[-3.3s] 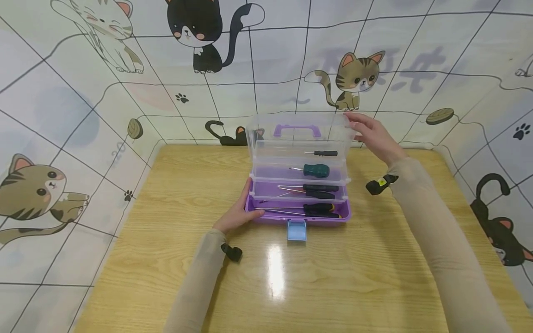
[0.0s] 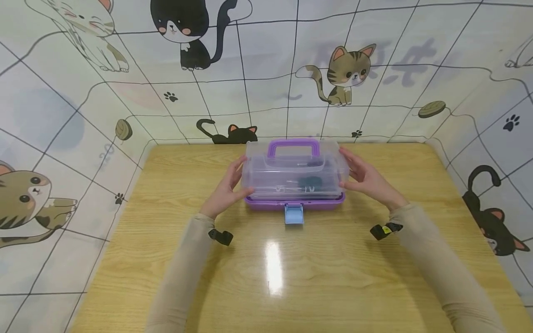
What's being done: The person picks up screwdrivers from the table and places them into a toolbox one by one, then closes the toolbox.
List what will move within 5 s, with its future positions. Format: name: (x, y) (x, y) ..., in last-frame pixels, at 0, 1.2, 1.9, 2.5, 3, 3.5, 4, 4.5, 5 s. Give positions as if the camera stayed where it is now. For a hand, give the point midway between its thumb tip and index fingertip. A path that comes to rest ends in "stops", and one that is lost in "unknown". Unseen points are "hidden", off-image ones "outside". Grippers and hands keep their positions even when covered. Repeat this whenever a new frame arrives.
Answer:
right hand: (344, 166) (341, 176) (347, 200) (320, 217) (304, 216) (305, 214) (304, 205) stops

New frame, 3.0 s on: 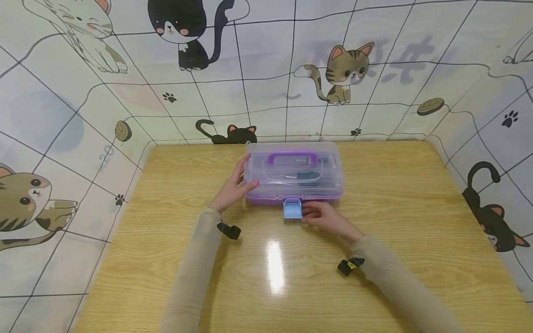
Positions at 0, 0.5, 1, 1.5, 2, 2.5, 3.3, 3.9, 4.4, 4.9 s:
right hand: (304, 215) (304, 213) (304, 204) (302, 201) (303, 204) (300, 202) (296, 200) stops

